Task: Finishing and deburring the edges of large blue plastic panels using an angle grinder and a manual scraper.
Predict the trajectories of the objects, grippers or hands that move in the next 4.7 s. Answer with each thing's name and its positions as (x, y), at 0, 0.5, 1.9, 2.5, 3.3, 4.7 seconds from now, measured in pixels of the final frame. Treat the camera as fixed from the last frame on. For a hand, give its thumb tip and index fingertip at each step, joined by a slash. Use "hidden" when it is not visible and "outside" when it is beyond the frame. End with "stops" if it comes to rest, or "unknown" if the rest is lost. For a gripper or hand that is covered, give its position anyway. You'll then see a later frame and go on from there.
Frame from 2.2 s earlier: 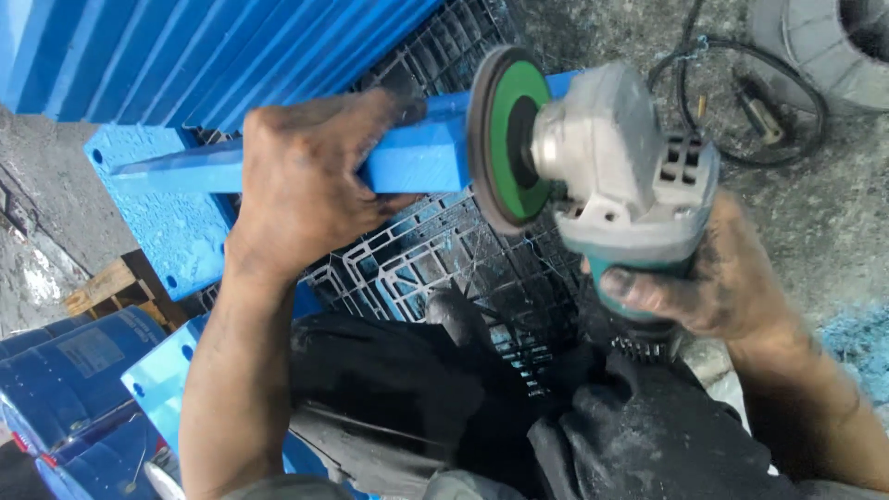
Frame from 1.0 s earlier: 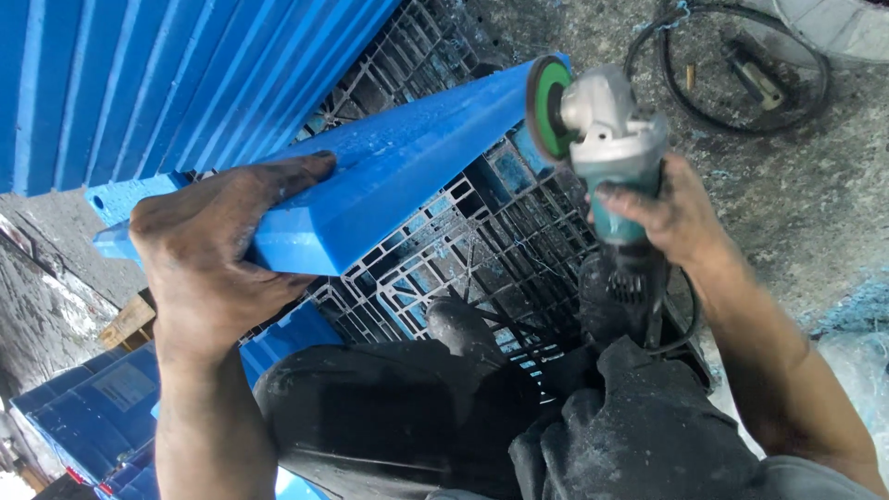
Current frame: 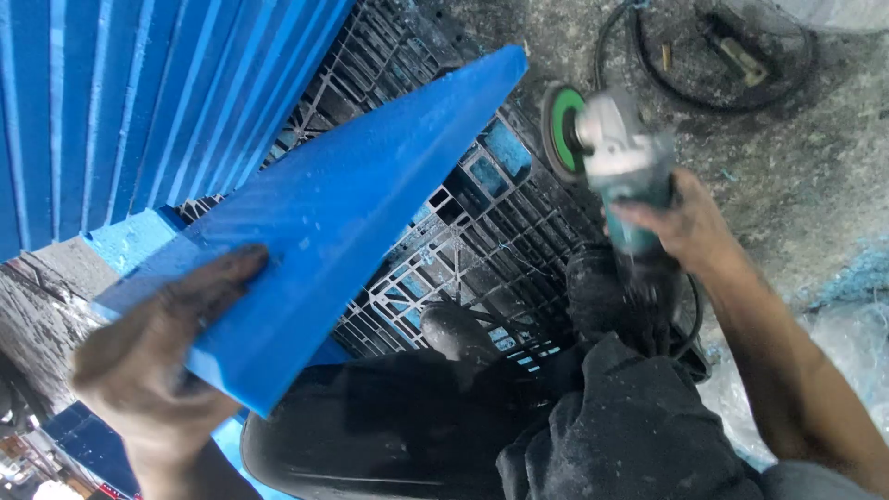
blue plastic panel: (326, 229) (360, 262) (355, 257) (339, 274) (315, 290) (314, 297)
angle grinder with green disc: (628, 187) (610, 204) (586, 255) (612, 281) (609, 258) (629, 274)
left hand: (285, 307)/(233, 266) (365, 386)/(350, 382) (391, 390)/(362, 375) (401, 373)/(362, 357) (374, 368)/(366, 361) (381, 359)/(378, 356)
right hand: (618, 210)/(628, 179) (603, 226)/(597, 189) (596, 311)/(576, 262) (602, 339)/(590, 280) (598, 298)/(590, 241) (618, 311)/(610, 254)

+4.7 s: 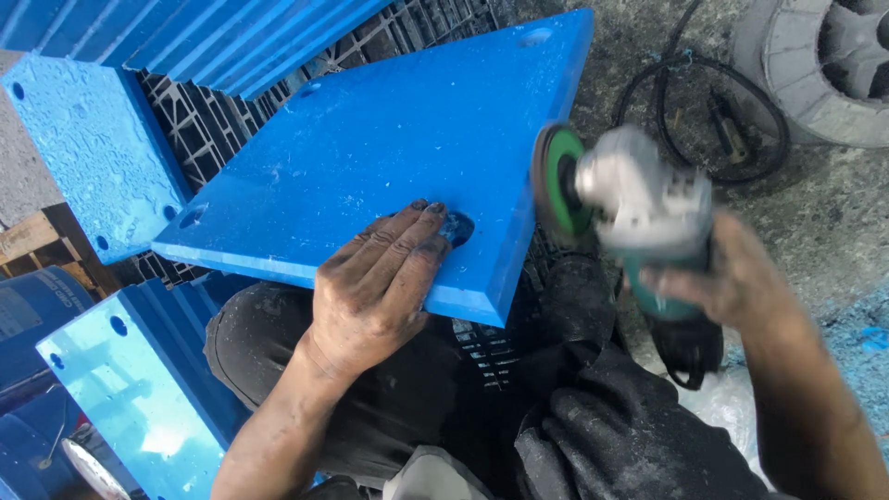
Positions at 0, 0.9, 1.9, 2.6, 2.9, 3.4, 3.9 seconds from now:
blue plastic panel: (396, 167) (439, 165) (453, 159) (356, 209) (269, 157) (245, 170) (177, 206)
angle grinder with green disc: (657, 250) (744, 259) (780, 288) (838, 311) (854, 343) outside (533, 128)
left hand: (434, 252)/(440, 244) (532, 271)/(545, 272) (421, 40)/(399, 22) (308, 242)/(268, 188) (255, 222)/(170, 199) (192, 308)/(97, 319) (192, 281)/(162, 268)
right hand: (645, 276)/(638, 235) (710, 280)/(725, 249) (749, 287)/(767, 274) (805, 322)/(823, 305) (818, 354)/(824, 335) outside (544, 217)/(556, 121)

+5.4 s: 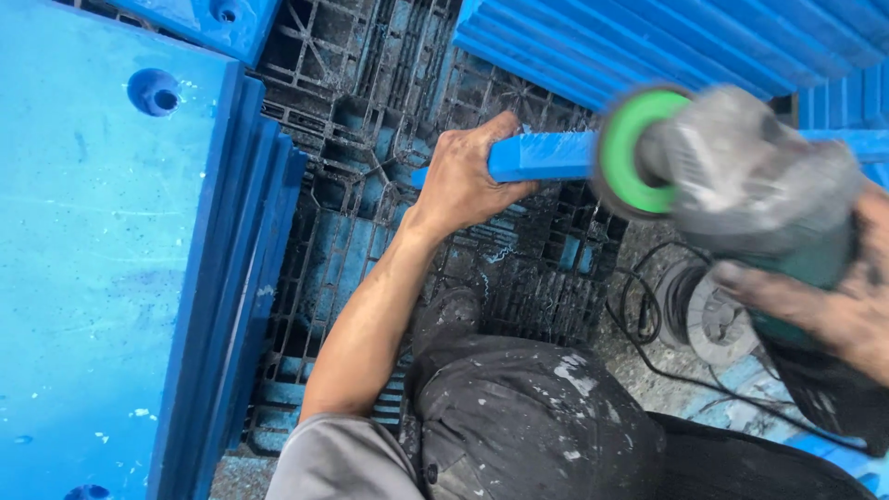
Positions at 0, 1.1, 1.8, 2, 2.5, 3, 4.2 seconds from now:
blue plastic panel: (583, 156) (691, 164) (664, 168) (681, 154) (624, 154) (654, 146) (623, 154)
angle grinder with green disc: (778, 229) hidden outside outside (812, 226) (878, 253) outside
left hand: (535, 179)/(520, 141) (540, 181)/(524, 163) (535, 182)/(526, 159) (526, 177)/(513, 155) (527, 172)/(511, 150) (527, 165)/(510, 150) (507, 158)/(481, 142)

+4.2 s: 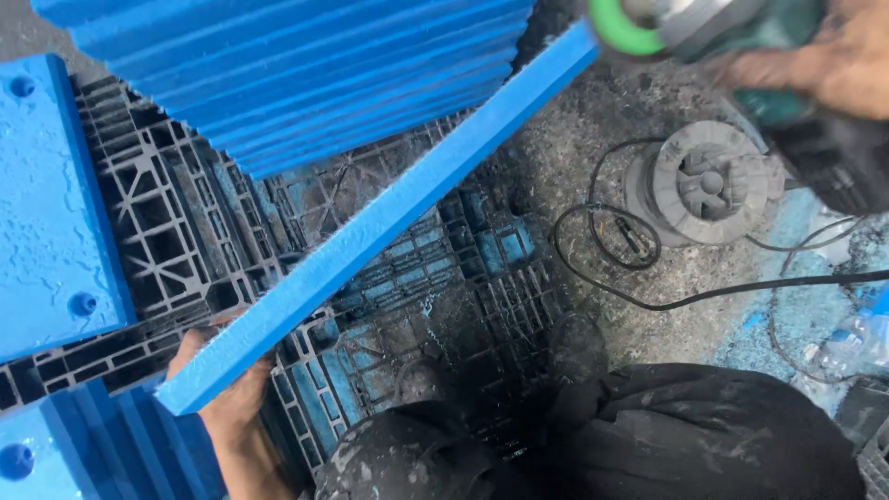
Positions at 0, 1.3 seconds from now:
angle grinder with green disc: (764, 49) (694, 86)
right hand: outside/(770, 43) (653, 128)/(640, 60)

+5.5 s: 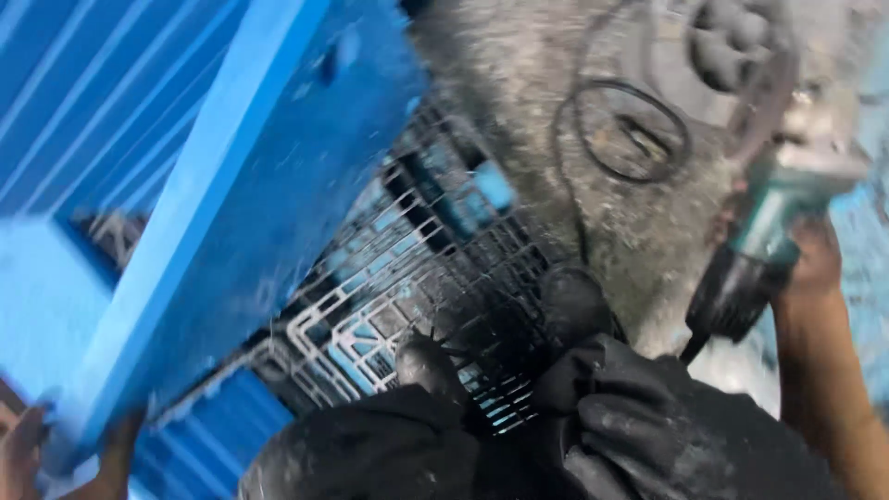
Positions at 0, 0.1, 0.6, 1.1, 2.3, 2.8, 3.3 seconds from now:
blue plastic panel: (250, 194) (264, 193) (253, 180) (184, 230) (286, 156) (251, 214) (226, 258)
angle grinder with green disc: (785, 201) (744, 196) (672, 121) (396, 40) (739, 30) (721, 32) (657, 112)
left hand: (133, 423)/(67, 390) (140, 414)/(69, 371) (322, 185)/(209, 102) (367, 227)/(306, 170) (259, 220)/(174, 155) unknown
right hand: (801, 224)/(746, 191) (769, 218)/(729, 186) (700, 129)/(654, 126) (433, 33)/outside (774, 30)/(707, 44) (731, 134)/(762, 105) (651, 152)/(662, 107)

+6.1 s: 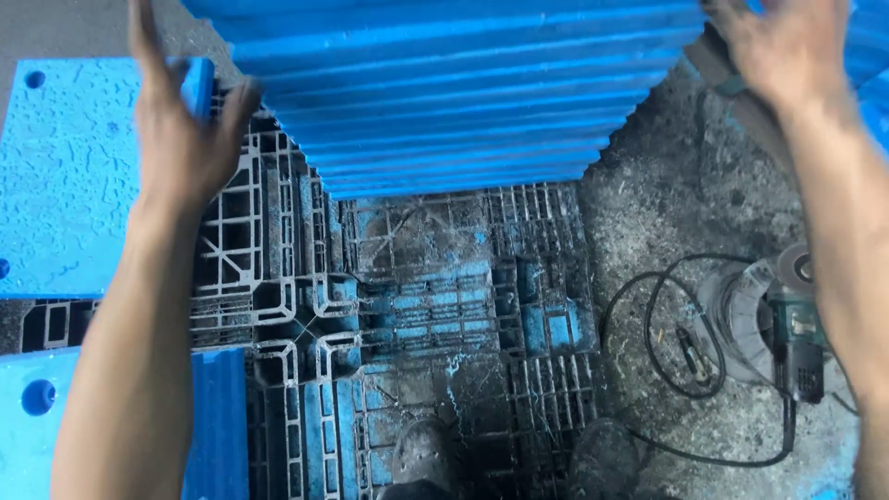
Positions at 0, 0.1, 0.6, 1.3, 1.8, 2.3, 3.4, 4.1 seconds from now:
blue plastic panel: (35, 431) (35, 431) (10, 480) (105, 489) (139, 463) (260, 388) (531, 285) (529, 313)
left hand: (242, 114)/(160, 37) (215, 225)/(155, 168) (141, 389)/(67, 408) (350, 444)/(331, 433) outside outside (449, 391)/(430, 353) (454, 388)/(439, 307)

